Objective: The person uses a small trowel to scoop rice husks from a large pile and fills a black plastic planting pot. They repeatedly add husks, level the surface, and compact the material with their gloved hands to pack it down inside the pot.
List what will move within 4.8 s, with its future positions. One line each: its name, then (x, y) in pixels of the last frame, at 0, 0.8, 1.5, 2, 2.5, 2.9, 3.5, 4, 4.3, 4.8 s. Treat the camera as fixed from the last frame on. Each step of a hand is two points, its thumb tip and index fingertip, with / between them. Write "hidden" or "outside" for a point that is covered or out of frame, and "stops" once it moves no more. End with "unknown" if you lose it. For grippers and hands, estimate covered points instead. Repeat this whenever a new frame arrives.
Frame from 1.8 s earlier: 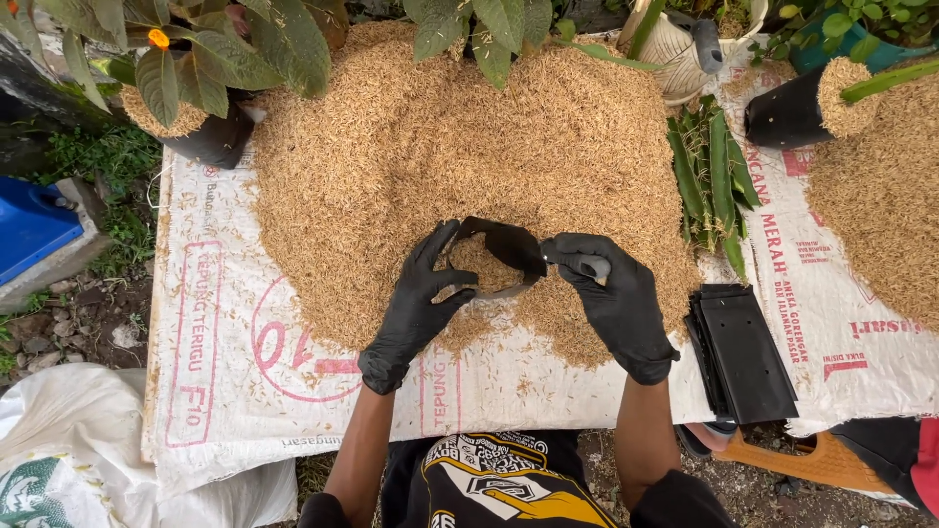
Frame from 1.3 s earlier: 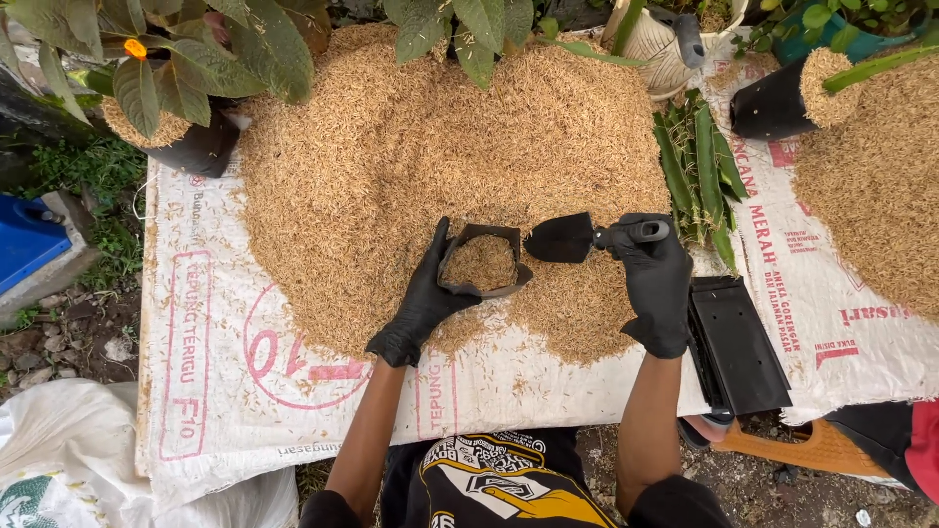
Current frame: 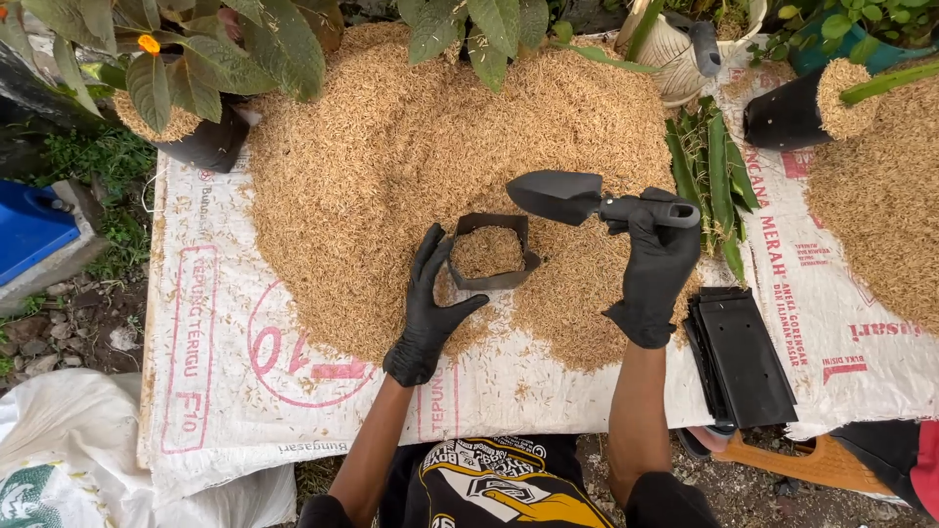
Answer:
small black garden trowel: (602, 205) (537, 252) (535, 263) (634, 190) (568, 185) (576, 180) (534, 168) (543, 178) (555, 189) (572, 205)
left hand: (488, 292)/(464, 243) (483, 292)/(482, 277) (497, 298)/(439, 223) stops
right hand: (636, 202)/(643, 198) (551, 258)/(554, 241) (552, 267)/(556, 250) (656, 201)/(675, 192) (582, 190)/(591, 181) (606, 179)/(607, 170) (561, 166)/(559, 160) (576, 181)/(574, 169) (595, 193)/(589, 182) (623, 206)/(612, 194)

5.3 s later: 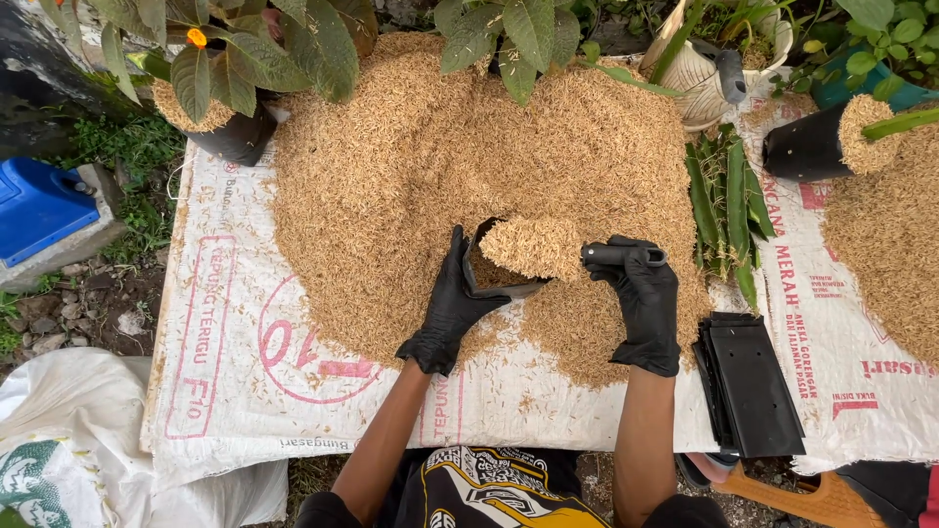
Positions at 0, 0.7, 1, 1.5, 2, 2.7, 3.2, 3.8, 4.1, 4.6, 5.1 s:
small black garden trowel: (581, 254) (559, 264) (574, 260) (560, 258) (541, 265) (561, 272) (539, 260) (554, 255) (567, 226) (639, 161) (629, 154)
right hand: (634, 252)/(620, 235) (589, 255)/(592, 241) (606, 259)/(616, 247) (576, 261)/(583, 250) (559, 268)/(567, 258) (565, 273)/(573, 262) (542, 276)/(556, 262) (561, 266)/(572, 251) (590, 246)/(604, 226) (635, 180)/(657, 170) (624, 164)/(644, 154)

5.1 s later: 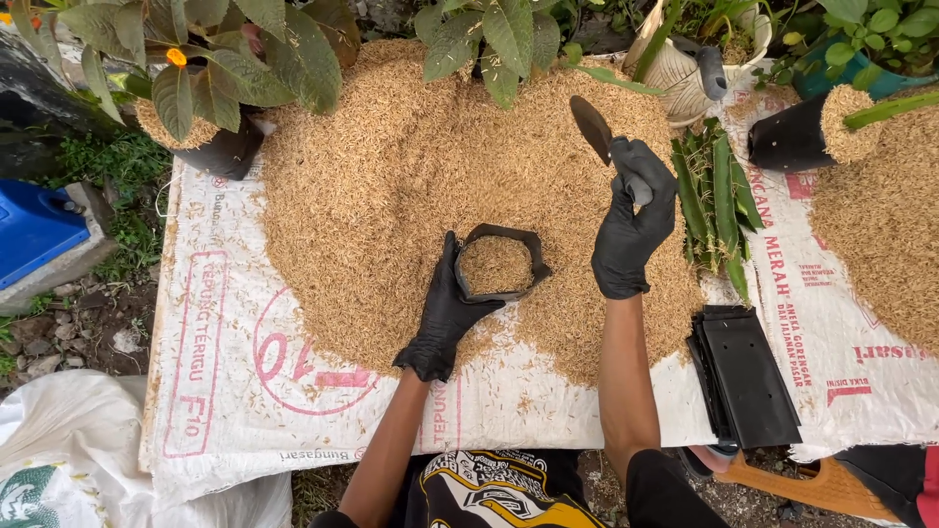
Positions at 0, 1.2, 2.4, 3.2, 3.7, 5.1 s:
small black garden trowel: (612, 151) (584, 191) (546, 200) (554, 203) (566, 222) (588, 252)
right hand: (607, 162)/(626, 151) (610, 200)/(620, 196) (575, 201)/(577, 199) (590, 200)/(588, 192) (616, 219)/(606, 210) (627, 244)/(634, 232)

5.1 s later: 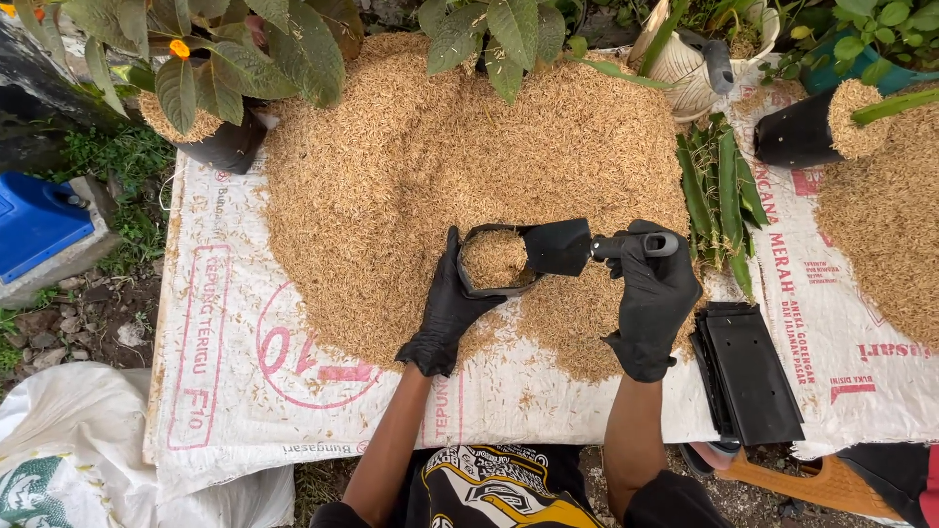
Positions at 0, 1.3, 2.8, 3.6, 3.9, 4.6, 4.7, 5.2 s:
small black garden trowel: (593, 248) (554, 255) (558, 250) (564, 217) (528, 204) (546, 198) stops
right hand: (633, 241)/(640, 229) (582, 250)/(592, 237) (573, 249)/(585, 234) (601, 234)/(614, 211) (542, 202)/(552, 185) (571, 196)/(574, 190) (578, 196)/(579, 192) (584, 193)/(582, 192)

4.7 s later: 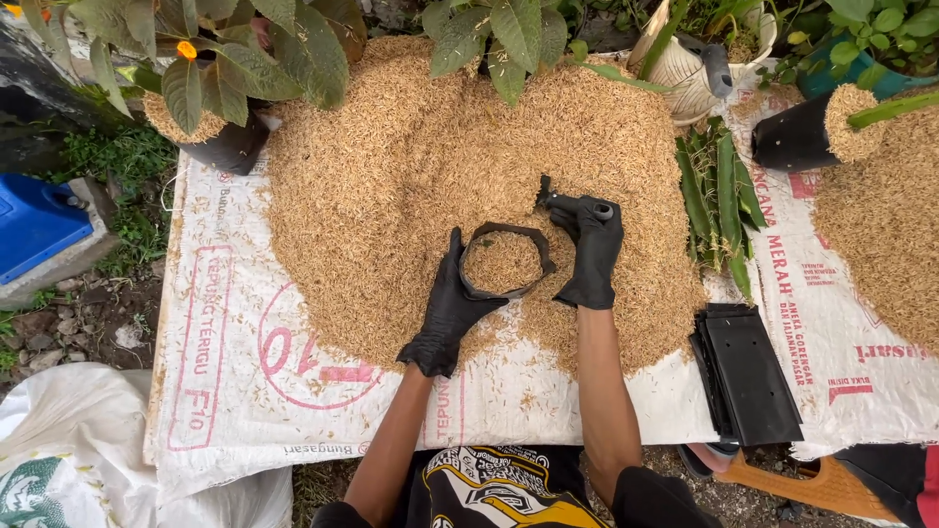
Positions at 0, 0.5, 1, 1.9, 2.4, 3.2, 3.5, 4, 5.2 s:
small black garden trowel: (549, 198) (550, 195) (572, 214) (550, 254) (583, 262) (576, 263) (563, 251) (571, 255) (634, 211)
right hand: (578, 197)/(579, 193) (584, 194)/(582, 193) (623, 216)/(615, 208) (597, 244)/(591, 236) (634, 240)/(630, 234) (617, 245)/(619, 236) (599, 240)/(606, 230) (590, 247)/(609, 240) (673, 209)/(680, 202)

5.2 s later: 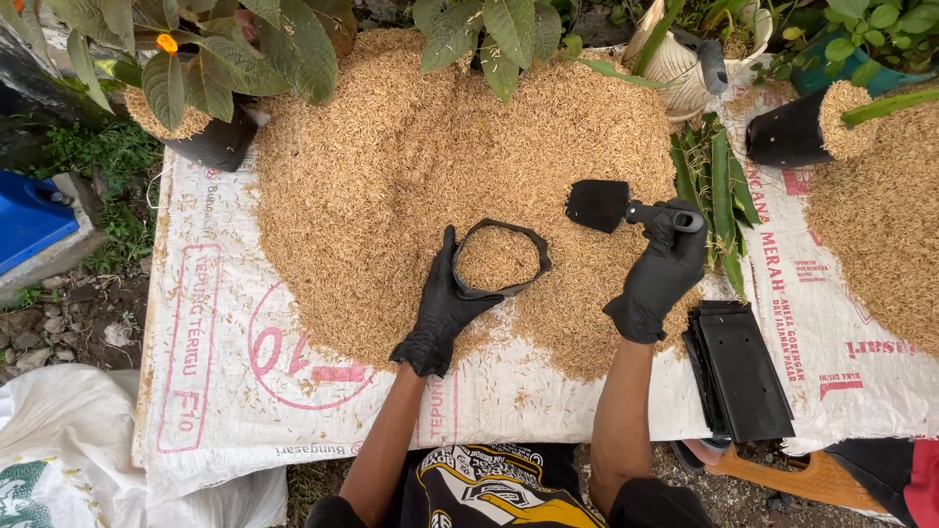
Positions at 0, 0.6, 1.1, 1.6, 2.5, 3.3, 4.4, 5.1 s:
small black garden trowel: (629, 211) (548, 192) (570, 217) (549, 257) (593, 262) (559, 210) stops
left hand: (507, 301)/(449, 225) (507, 302)/(450, 227) (508, 300)/(450, 224) (507, 297)/(449, 223) (489, 271)/(484, 231) (507, 289)/(472, 221) (473, 281)/(474, 269) (498, 294)/(453, 224)
right hand: (668, 210)/(676, 202) (587, 206)/(590, 200) (631, 222)/(625, 214) (609, 252)/(609, 239) (632, 262)/(645, 252) (585, 224)/(598, 213) (525, 277)/(533, 267) (491, 294)/(535, 215)

